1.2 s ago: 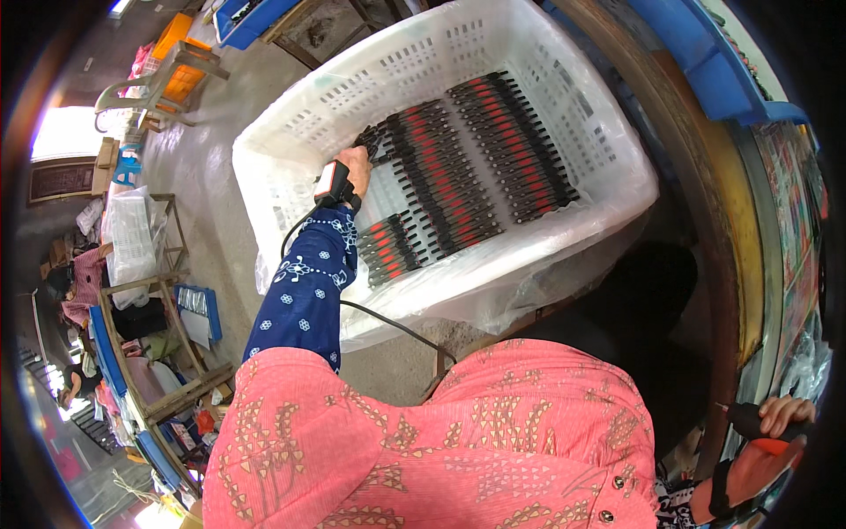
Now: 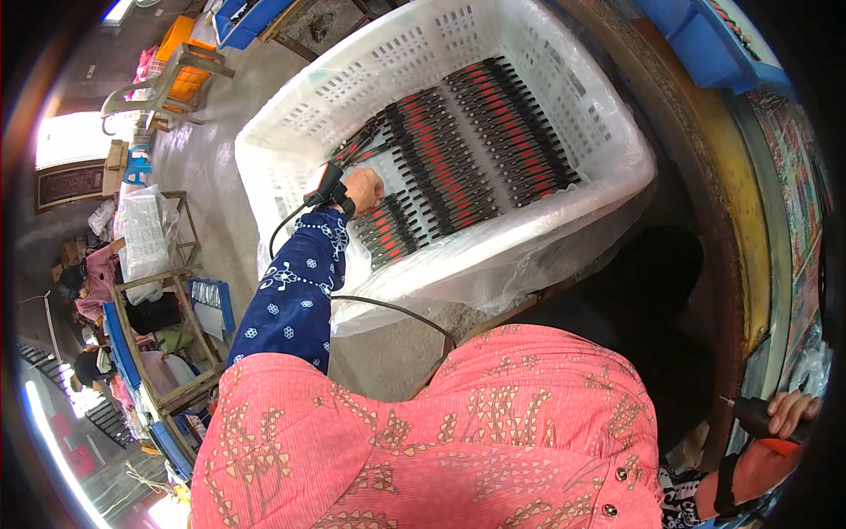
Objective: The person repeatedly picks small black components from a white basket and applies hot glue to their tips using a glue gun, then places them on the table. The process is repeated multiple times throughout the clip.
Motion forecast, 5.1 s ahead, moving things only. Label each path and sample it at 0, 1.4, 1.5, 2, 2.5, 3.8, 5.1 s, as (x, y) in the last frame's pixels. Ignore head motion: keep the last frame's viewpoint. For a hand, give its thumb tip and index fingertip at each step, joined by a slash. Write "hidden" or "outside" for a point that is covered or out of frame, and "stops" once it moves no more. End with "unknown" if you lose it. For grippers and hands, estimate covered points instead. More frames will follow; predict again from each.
small black and red component: hidden (370, 134) (371, 134) (384, 184) (380, 196) (369, 199) (369, 199)
left hand: (373, 197)/(377, 196) (376, 155)/(370, 147) (375, 155)/(370, 147) (375, 187)/(373, 178) (375, 188)/(377, 184) (362, 153)/(356, 143) (367, 188)/(366, 183)

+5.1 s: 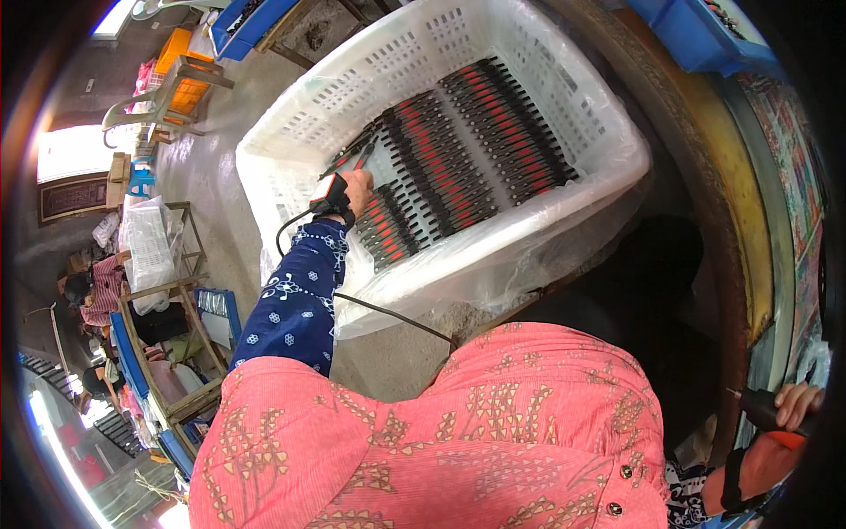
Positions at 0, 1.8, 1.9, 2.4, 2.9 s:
small black and red component: (362, 161) (369, 186) (370, 186) (368, 192) (366, 195)
left hand: (368, 193)/(367, 188) (365, 186)/(364, 184) (366, 187)/(365, 184) (364, 185)/(363, 180) (346, 161)/(343, 152)

